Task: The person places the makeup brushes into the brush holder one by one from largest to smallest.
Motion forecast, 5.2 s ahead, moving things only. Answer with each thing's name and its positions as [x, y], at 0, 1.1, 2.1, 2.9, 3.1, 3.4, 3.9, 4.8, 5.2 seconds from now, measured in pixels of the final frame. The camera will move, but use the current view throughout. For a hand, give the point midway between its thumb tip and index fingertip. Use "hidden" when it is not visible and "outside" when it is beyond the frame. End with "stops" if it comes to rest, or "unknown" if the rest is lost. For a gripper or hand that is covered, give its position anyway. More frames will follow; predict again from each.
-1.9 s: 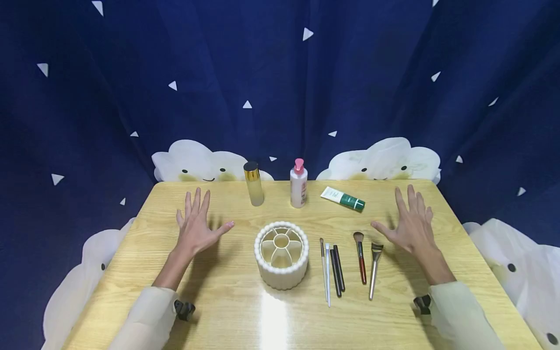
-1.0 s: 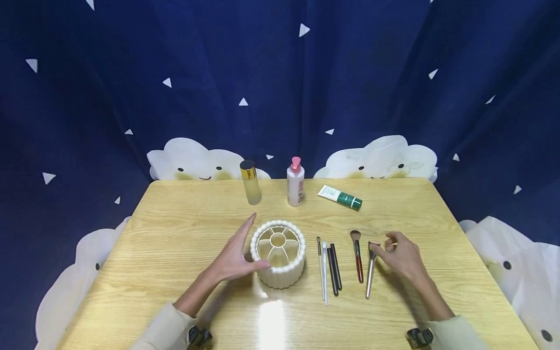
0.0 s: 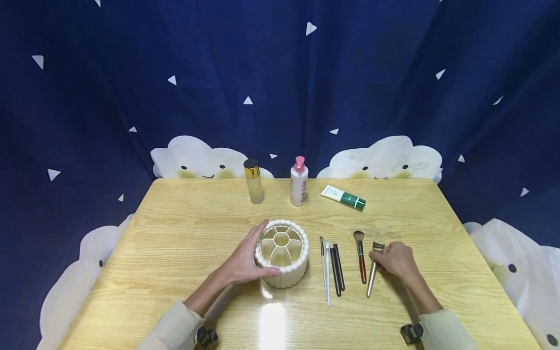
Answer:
wide flat brush with gold handle: [374, 268] [355, 233] [295, 208] [285, 219] [285, 222] stops
right hand: [377, 260] [358, 216] [305, 198] [291, 219] [290, 223] [289, 221] [324, 211] [364, 245] [362, 249]

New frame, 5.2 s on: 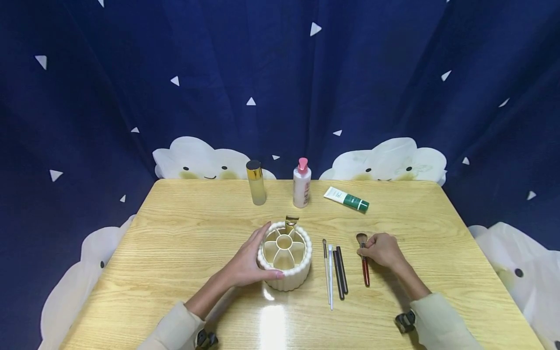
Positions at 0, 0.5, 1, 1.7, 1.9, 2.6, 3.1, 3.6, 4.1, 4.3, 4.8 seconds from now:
round powder brush with red handle: [365, 260] [357, 252] [348, 235] [323, 215] [316, 213] [306, 225] [303, 232] [300, 234] [303, 238] stops
right hand: [365, 252] [361, 242] [353, 224] [331, 207] [324, 208] [311, 222] [307, 233] [305, 238] [312, 234] [323, 229] [341, 242]

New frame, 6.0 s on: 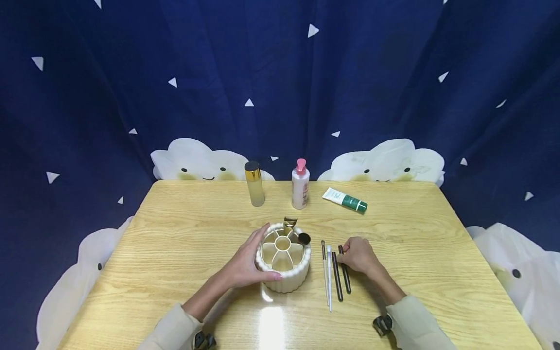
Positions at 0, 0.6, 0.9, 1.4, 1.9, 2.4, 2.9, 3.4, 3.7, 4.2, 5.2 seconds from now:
slim black makeup brush: [345, 269] [346, 256] [343, 249] [326, 241] [309, 246] [302, 251] stops
right hand: [344, 257] [347, 241] [347, 234] [336, 228] [320, 238] [313, 246] [305, 253] [312, 251] [328, 244] [339, 254] [339, 260]

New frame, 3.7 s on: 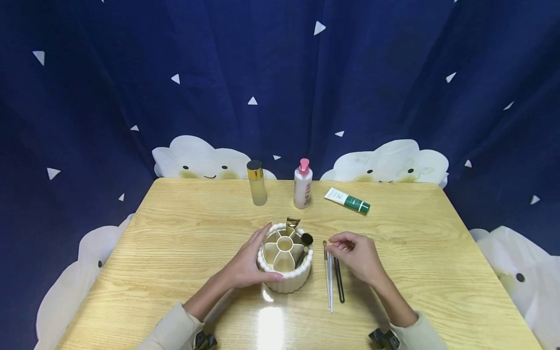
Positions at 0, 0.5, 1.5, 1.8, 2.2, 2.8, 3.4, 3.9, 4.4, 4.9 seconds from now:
slim black makeup brush: [339, 278] [339, 278] [342, 271] [343, 268] [344, 257] [334, 242] [315, 249] [308, 253] [301, 261] [302, 253]
right hand: [331, 245] [341, 255] [341, 261] [343, 257] [344, 245] [337, 231] [323, 242] [313, 252] [306, 260] [315, 254]

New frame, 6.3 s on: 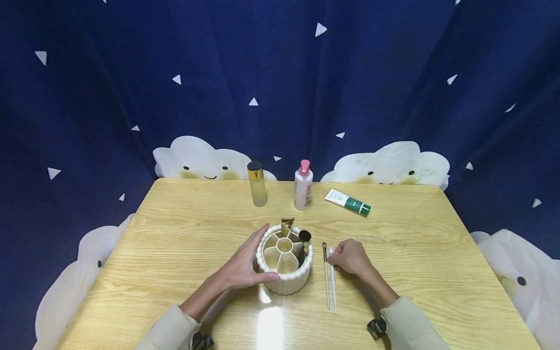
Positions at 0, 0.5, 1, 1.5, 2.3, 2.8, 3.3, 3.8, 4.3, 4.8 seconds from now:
pale blue-white makeup brush: [333, 279] [335, 278] [337, 269] [332, 256] [309, 244] [303, 257] stops
right hand: [334, 261] [337, 261] [341, 248] [339, 235] [323, 234] [311, 251] [308, 257] [310, 258] [329, 239] [330, 251]

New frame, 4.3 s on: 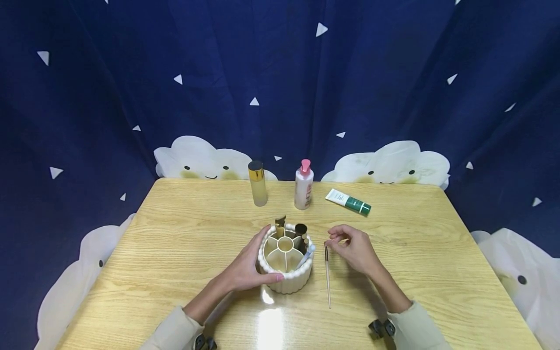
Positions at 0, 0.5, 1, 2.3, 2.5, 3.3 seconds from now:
right hand: [330, 238] [331, 250] [330, 255] [344, 223] [341, 225] [319, 255]

